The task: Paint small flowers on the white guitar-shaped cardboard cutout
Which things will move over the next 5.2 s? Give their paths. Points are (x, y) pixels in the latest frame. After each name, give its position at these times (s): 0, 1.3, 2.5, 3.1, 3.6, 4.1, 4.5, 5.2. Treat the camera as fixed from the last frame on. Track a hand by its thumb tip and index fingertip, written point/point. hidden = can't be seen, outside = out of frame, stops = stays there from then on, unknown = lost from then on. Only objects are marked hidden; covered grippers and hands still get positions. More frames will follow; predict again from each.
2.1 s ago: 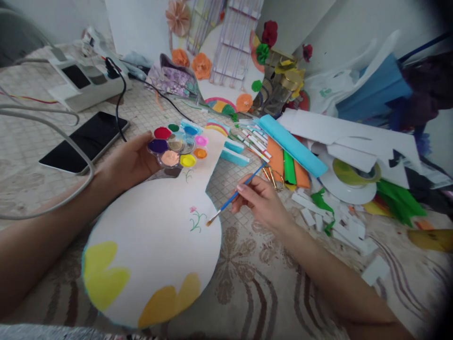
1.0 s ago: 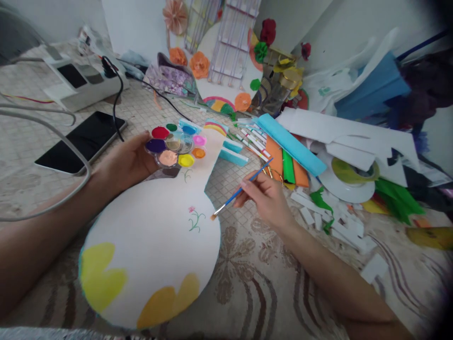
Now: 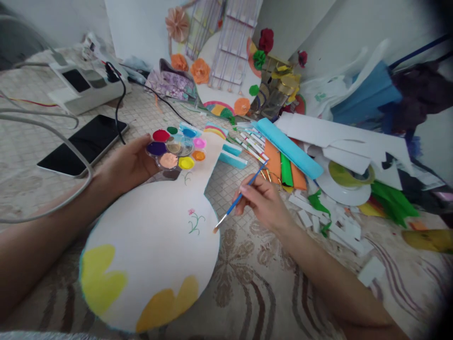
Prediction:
blue paintbrush: (238, 199) (235, 213) (246, 199) (246, 199) (236, 201) (250, 183) (250, 151) (212, 148)
right hand: (241, 185)/(241, 190) (234, 203)/(237, 209) (239, 195)/(243, 201) (241, 194)/(244, 200) (238, 191)/(239, 196) (249, 180)/(250, 183) (249, 146)/(245, 152) (206, 150)/(203, 151)

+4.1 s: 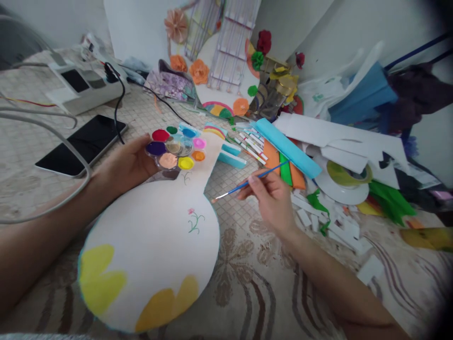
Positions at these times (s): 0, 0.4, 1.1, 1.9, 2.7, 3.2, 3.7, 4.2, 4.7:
blue paintbrush: (250, 182) (249, 149) (212, 147) (233, 158) (221, 201) (232, 190) (234, 186) (227, 194) (224, 202)
right hand: (249, 179)/(249, 182) (249, 145)/(244, 151) (206, 149)/(203, 150) (239, 152)/(235, 156) (222, 189)/(221, 197) (231, 182)/(229, 190) (235, 177)/(234, 184) (231, 183)/(229, 190) (226, 191)/(224, 198)

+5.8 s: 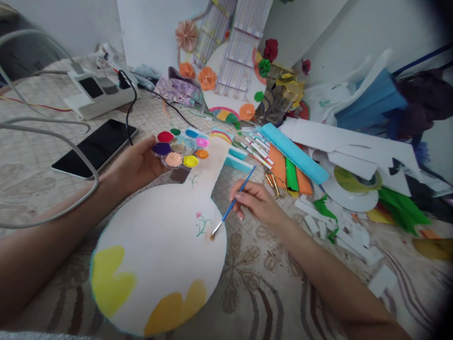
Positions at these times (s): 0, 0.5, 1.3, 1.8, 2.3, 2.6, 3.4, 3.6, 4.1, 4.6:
blue paintbrush: (234, 203) (242, 187) (228, 212) (230, 203) (240, 189) (229, 206) (233, 196) (230, 203) (241, 189) (230, 210)
right hand: (234, 194)/(232, 200) (240, 185)/(239, 190) (230, 202)/(228, 208) (233, 195)/(230, 200) (241, 188)/(238, 192) (231, 197)/(228, 203) (235, 192)/(232, 197) (234, 194)/(231, 199) (241, 185)/(239, 190) (232, 196)/(231, 202)

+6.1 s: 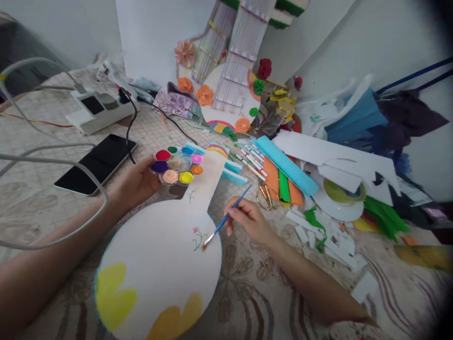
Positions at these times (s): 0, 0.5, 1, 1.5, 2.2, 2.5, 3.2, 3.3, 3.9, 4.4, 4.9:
blue paintbrush: (226, 218) (239, 198) (239, 200) (224, 221) (226, 213) (231, 212) (239, 204) (231, 219) (234, 207) (244, 199) (244, 198)
right hand: (231, 206)/(229, 211) (241, 196)/(238, 200) (241, 195)/(239, 201) (227, 210)/(225, 216) (230, 205)/(227, 210) (235, 205)/(232, 211) (239, 201)/(236, 207) (232, 211)/(231, 217) (235, 203)/(234, 208) (245, 194)/(242, 199) (245, 193)/(242, 198)

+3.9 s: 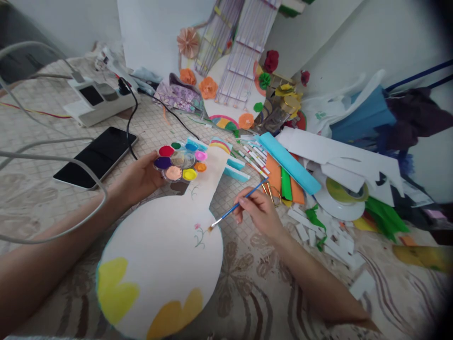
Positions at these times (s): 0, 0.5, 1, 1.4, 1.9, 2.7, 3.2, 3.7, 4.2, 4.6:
blue paintbrush: (237, 205) (248, 196) (247, 196) (245, 193) (245, 197) (264, 231) (248, 245) (268, 266) (248, 249) (267, 300)
right hand: (239, 200)/(237, 205) (249, 192)/(245, 197) (249, 191)/(245, 195) (247, 191)/(244, 196) (246, 191)/(243, 196) (255, 231)/(250, 227) (242, 244)/(230, 237) (260, 263)/(248, 259) (243, 250)/(230, 241) (263, 293)/(248, 286)

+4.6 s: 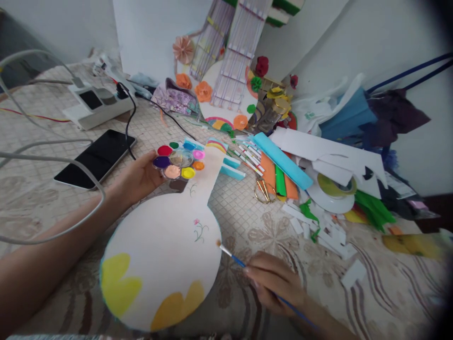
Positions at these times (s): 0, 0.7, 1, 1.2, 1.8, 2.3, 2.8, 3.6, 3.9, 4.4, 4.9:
blue paintbrush: (263, 284) (256, 265) (265, 295) (265, 315) (279, 312) (236, 195) (229, 188) (239, 184) (235, 185) (218, 206) (242, 177)
right hand: (260, 279)/(245, 272) (253, 263)/(239, 255) (261, 289)/(247, 279) (269, 319)/(252, 310) (276, 315)/(261, 307) (237, 192)/(234, 196) (231, 181)/(227, 189) (236, 181)/(231, 189) (233, 183)/(230, 191) (224, 190)/(221, 199) (241, 171)/(236, 178)

